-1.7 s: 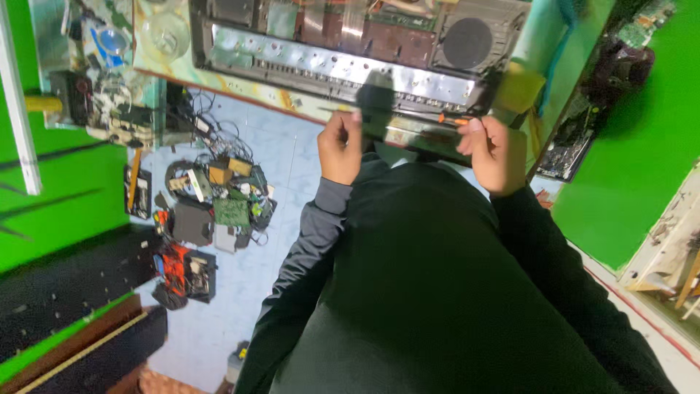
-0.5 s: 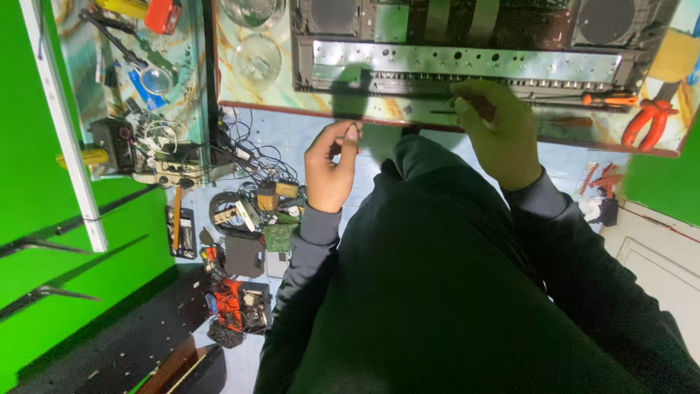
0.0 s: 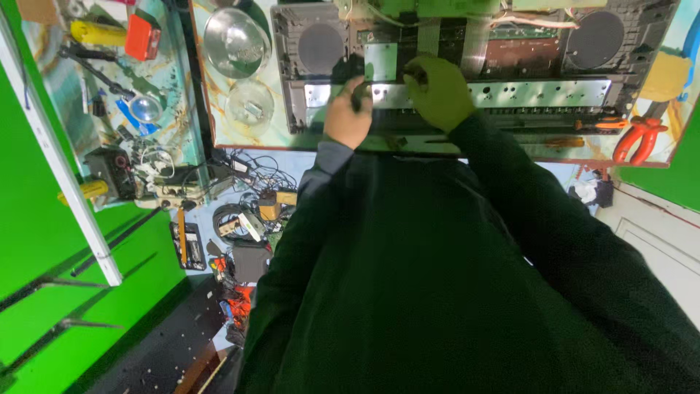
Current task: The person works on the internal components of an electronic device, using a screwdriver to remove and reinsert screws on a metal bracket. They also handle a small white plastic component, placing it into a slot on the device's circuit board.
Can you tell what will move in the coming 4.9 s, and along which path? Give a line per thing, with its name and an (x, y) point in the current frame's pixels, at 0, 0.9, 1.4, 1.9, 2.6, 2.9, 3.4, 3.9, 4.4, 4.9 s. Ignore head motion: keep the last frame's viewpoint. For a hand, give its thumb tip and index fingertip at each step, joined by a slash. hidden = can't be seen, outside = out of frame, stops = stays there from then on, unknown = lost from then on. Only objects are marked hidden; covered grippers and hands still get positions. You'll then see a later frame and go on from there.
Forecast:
square metal plate: (381, 61) (388, 69) (383, 68) (384, 90) (348, 68) (346, 70) (345, 75) (346, 74) (352, 80) (353, 73)
left hand: (365, 97)/(362, 80) (371, 77)/(368, 65) (365, 72)/(362, 67) (354, 92)/(362, 75) (333, 79)/(336, 79) (333, 78)/(334, 80) (331, 79)/(334, 86) (332, 80)/(334, 87) (337, 85)/(338, 88) (337, 80)/(338, 82)
right hand: (406, 77)/(406, 71) (398, 70)/(414, 88) (398, 64)/(394, 65) (400, 90)/(400, 85) (398, 80)/(412, 85) (399, 75)/(405, 56) (395, 78)/(406, 50) (398, 79)/(407, 48) (415, 58)/(418, 76) (395, 70)/(409, 61)

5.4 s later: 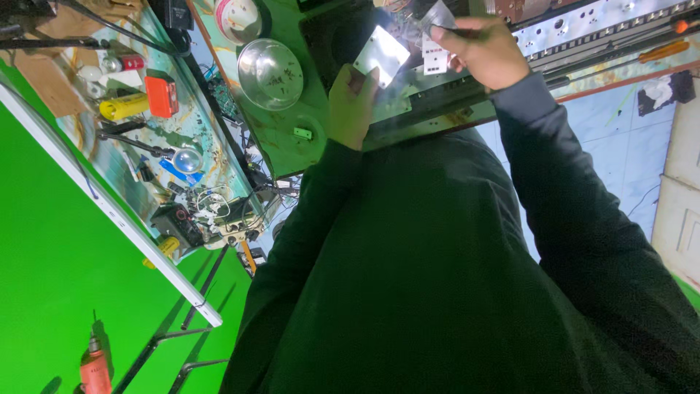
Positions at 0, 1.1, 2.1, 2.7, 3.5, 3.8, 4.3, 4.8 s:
square metal plate: (382, 57) (411, 73) (376, 74) (375, 71) (424, 83) (453, 91) (562, 107) (611, 126)
small slotted metal bracket: (437, 21) (428, 69) (382, 73) (381, 69) (431, 80) (459, 88) (569, 100) (621, 115)
second small metal bracket: hidden hidden hidden outside (452, 97) (488, 98) (590, 126) (651, 142)
left hand: (376, 72)/(371, 82) (405, 81)/(400, 86) (376, 88)/(370, 77) (374, 84)/(370, 75) (424, 97)/(422, 85) (455, 107)/(450, 89) (557, 123)/(550, 108) (597, 141)/(599, 135)
right hand: (436, 41)/(438, 40) (441, 76)/(438, 64) (432, 43)/(440, 33) (415, 39)/(421, 32) (451, 93)/(453, 86) (494, 104)/(499, 94) (599, 115)/(594, 129) (676, 128)/(650, 128)

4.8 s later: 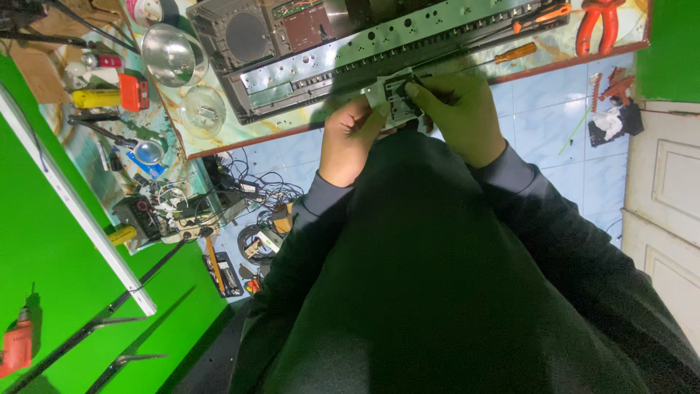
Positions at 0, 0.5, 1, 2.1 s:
square metal plate: (393, 98) (389, 100) (393, 105) (383, 111)
small slotted metal bracket: (398, 89) (396, 91) (402, 95) (390, 101)
right hand: (413, 89)/(408, 95) (403, 97)/(403, 94) (408, 98)/(406, 102) (409, 108)/(404, 104)

